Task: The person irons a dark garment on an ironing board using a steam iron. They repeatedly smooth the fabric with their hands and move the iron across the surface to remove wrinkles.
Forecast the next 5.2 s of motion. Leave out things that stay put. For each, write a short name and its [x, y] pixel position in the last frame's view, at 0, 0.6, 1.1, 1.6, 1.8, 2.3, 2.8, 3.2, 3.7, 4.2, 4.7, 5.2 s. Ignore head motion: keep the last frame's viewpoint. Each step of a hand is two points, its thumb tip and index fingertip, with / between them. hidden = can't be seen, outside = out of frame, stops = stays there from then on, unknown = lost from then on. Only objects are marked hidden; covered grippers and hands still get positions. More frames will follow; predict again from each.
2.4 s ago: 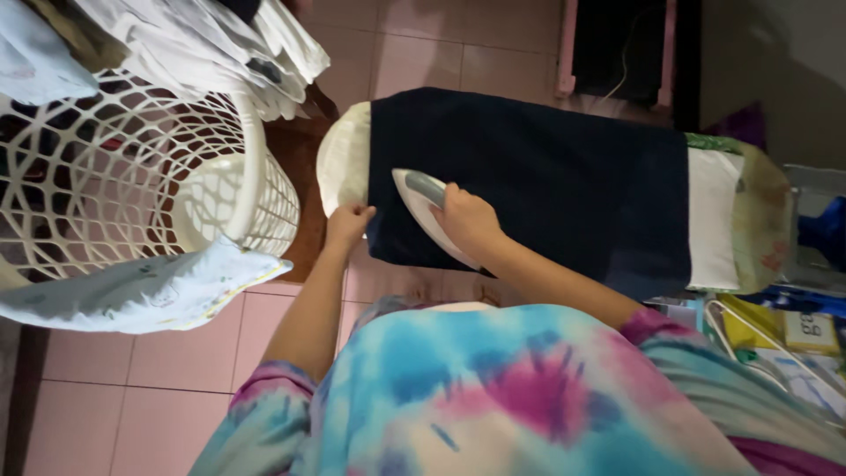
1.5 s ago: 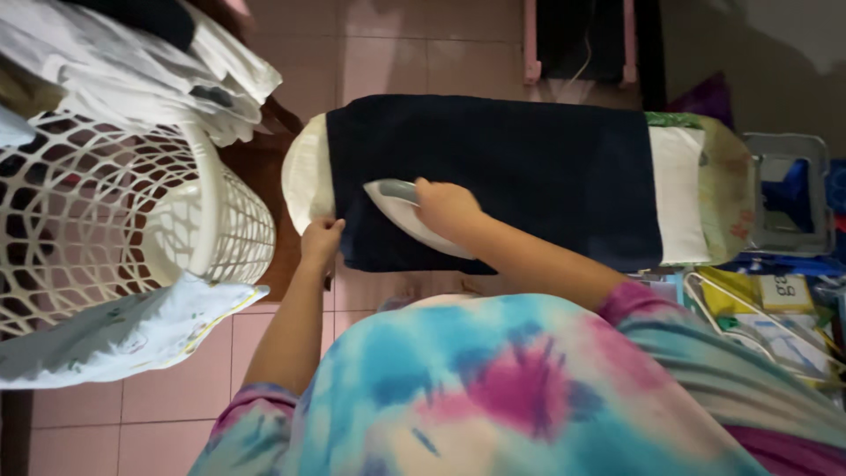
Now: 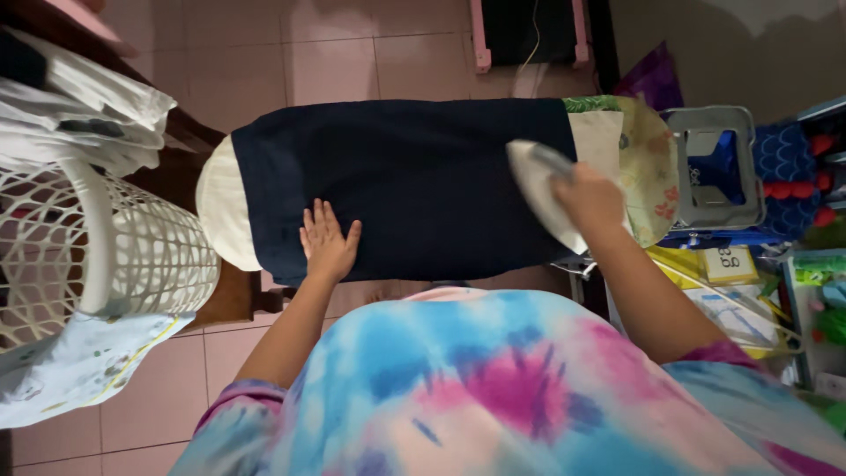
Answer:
white and grey steam iron: [547, 189] [566, 196] [450, 212] [294, 222] [290, 219] [497, 201] [553, 159] [614, 142] [605, 147] stops
dark navy garment: [407, 189] [407, 189] [415, 180] [421, 175] [418, 177] [405, 182] [405, 182] [405, 182] [407, 183] [426, 188] [430, 196] [423, 194]
left hand: [358, 222]/[325, 202] [347, 220]/[324, 203] [253, 227]/[243, 223] [254, 237]/[242, 227] [252, 237]/[235, 227] [351, 221]/[318, 191] [357, 222]/[323, 193] [294, 201]/[278, 191] [259, 216]/[252, 219] [271, 233]/[266, 238] [268, 227]/[270, 232] [273, 199]/[282, 202]
right hand: [554, 178]/[575, 180] [572, 193]/[594, 183] [450, 214]/[469, 197] [290, 222]/[311, 204] [288, 220]/[306, 202] [506, 191]/[528, 191] [557, 149]/[580, 149] [613, 132]/[648, 123] [558, 193]/[576, 188] [586, 235]/[595, 231] [579, 217]/[586, 213] [528, 155]/[534, 141]

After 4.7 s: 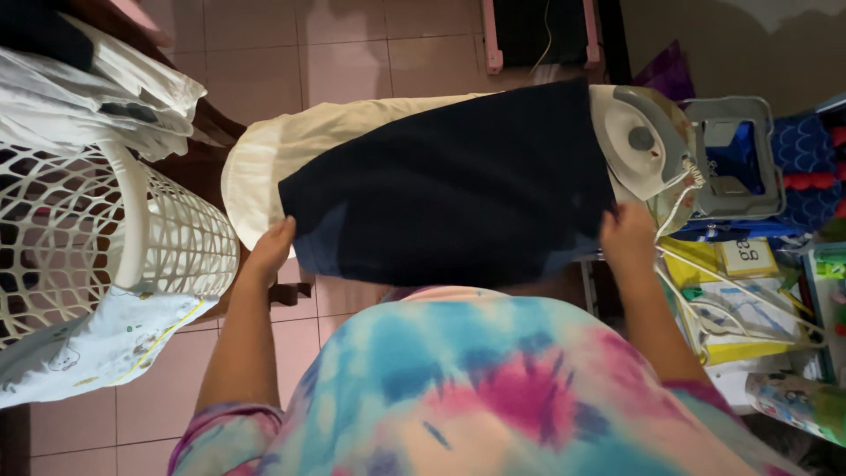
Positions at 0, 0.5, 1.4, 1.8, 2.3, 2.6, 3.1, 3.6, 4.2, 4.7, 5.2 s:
white and grey steam iron: [637, 139] [637, 139] [706, 94] [742, 71] [682, 288] [594, 171] [352, 174] [529, 118] [349, 169] [413, 158] [572, 137]
left hand: [293, 221]/[294, 226] [298, 193]/[306, 197] [269, 182]/[291, 189] [297, 195]/[292, 188] [285, 178]/[296, 179] [277, 177]/[292, 180] [284, 183]/[279, 192] [286, 184]/[284, 191] [275, 192]/[282, 198] [291, 206]/[280, 208] [279, 205]/[280, 203]
right hand: [607, 213]/[615, 209] [556, 149]/[563, 135] [703, 149]/[730, 145] [692, 181]/[718, 180] [691, 236]/[712, 234] [607, 188]/[635, 167] [344, 176]/[371, 160] [527, 112]/[556, 102] [341, 174]/[371, 159] [408, 164]/[433, 147] [575, 128]/[605, 120]

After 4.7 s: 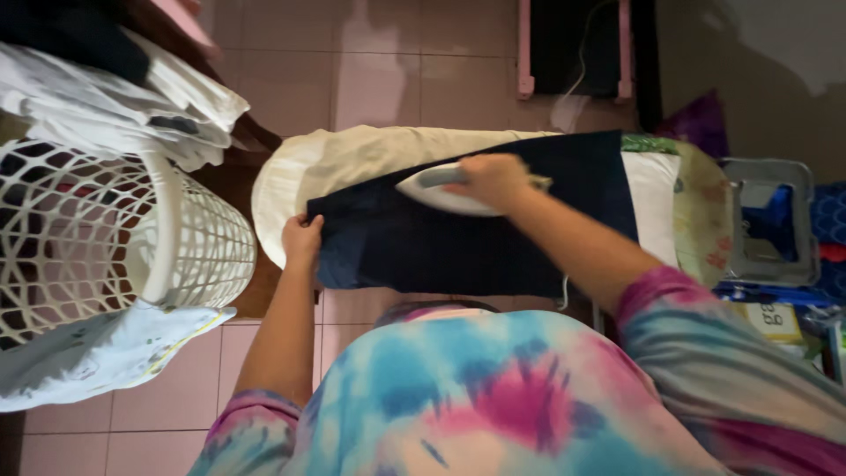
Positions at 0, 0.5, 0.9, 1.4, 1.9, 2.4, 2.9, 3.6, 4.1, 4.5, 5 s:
white and grey steam iron: [452, 188] [609, 181] [547, 219] [404, 232] [434, 229] [575, 211] [424, 233] [601, 214] [539, 228] [397, 228] [466, 233]
dark navy garment: [476, 222] [475, 224] [471, 221] [465, 219] [455, 220] [460, 219] [455, 221] [458, 219] [454, 221] [459, 221] [453, 225]
left hand: [320, 217]/[308, 217] [310, 215]/[310, 213] [319, 220]/[309, 199] [289, 233]/[280, 246] [298, 241]/[294, 241] [317, 242]/[312, 236] [299, 217]/[305, 232] [310, 227]/[303, 223] [297, 219]/[300, 221] [304, 223]/[294, 225] [304, 223]/[295, 231]
right hand: [445, 192]/[472, 178] [613, 172]/[644, 168] [555, 225]/[575, 206] [393, 235]/[422, 220] [425, 227]/[450, 217] [577, 196]/[605, 199] [412, 230]/[441, 222] [603, 199]/[631, 209] [541, 224]/[566, 219] [383, 225]/[415, 218] [459, 225]/[487, 222]

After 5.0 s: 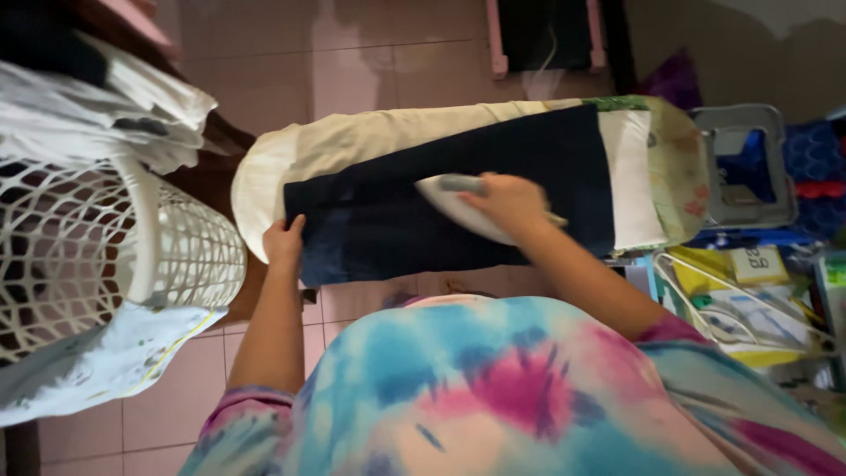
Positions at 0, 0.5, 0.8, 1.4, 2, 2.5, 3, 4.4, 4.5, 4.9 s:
white and grey steam iron: [468, 205] [584, 189] [498, 206] [403, 209] [388, 197] [583, 174] [579, 148] [369, 205] [362, 191] [372, 178]
left hand: [302, 216]/[294, 226] [296, 215]/[295, 217] [296, 212]/[287, 214] [299, 213]/[290, 217] [301, 213]/[295, 219] [297, 210]/[290, 215] [295, 210]/[292, 209] stops
right hand: [460, 197]/[487, 192] [589, 173]/[614, 181] [494, 203]/[519, 192] [390, 210]/[417, 198] [371, 196]/[399, 185] [584, 158]/[613, 163] [581, 122]/[606, 132] [354, 206]/[380, 189] [348, 189]/[380, 179] [357, 174]/[384, 162]

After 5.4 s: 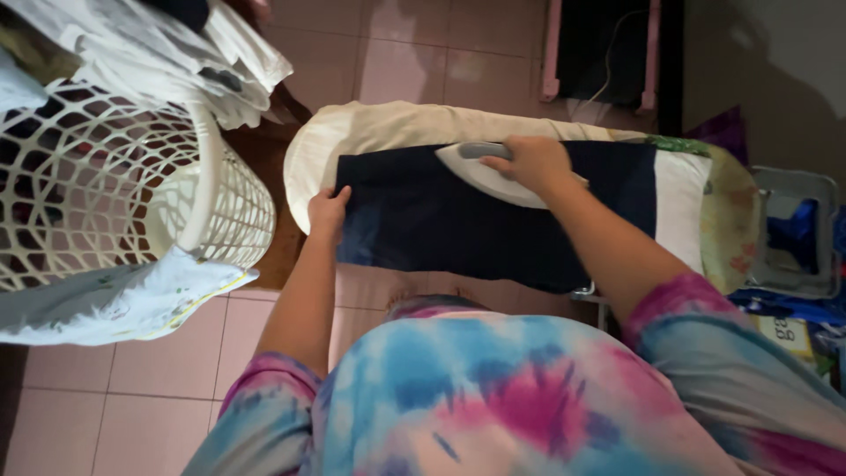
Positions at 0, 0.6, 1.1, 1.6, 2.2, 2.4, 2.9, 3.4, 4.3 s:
white and grey steam iron: [492, 172] [486, 170] [639, 199] [467, 225] [442, 205] [529, 219] [707, 220] [743, 228] [743, 228]
dark navy garment: [497, 214] [495, 215] [486, 216] [488, 211] [483, 207] [479, 205] [479, 206] [490, 203] [531, 196]
left hand: [349, 187]/[343, 187] [344, 190]/[338, 191] [334, 190]/[333, 191] [332, 189]/[334, 188] [328, 186]/[328, 185] [326, 184]/[326, 184] [324, 186]/[325, 185] [343, 190]/[342, 181] [385, 184]/[374, 186]
right hand: [483, 164]/[512, 161] [479, 168]/[505, 162] [638, 186]/[663, 187] [463, 217]/[491, 210] [429, 198]/[460, 194] [527, 204]/[554, 211] [703, 201]/[736, 219] [630, 203]/[639, 204] [624, 213]/[653, 186]

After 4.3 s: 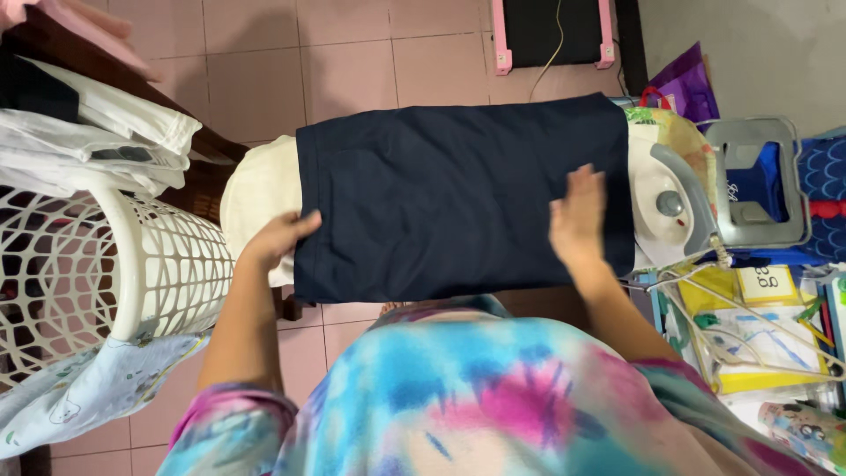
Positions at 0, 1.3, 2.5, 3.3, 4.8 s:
white and grey steam iron: [669, 204] [345, 214] [409, 198] [374, 214] [372, 165]
dark navy garment: [463, 201] [464, 192] [461, 193] [457, 195] [440, 190]
left hand: [316, 218]/[309, 221] [313, 210]/[309, 218] [308, 215]/[301, 222] [291, 208]/[298, 220] [276, 186]/[272, 197]
right hand: [558, 200]/[578, 168] [342, 202]/[361, 191] [416, 194]/[425, 177] [373, 218]/[388, 201] [367, 166]/[393, 147]

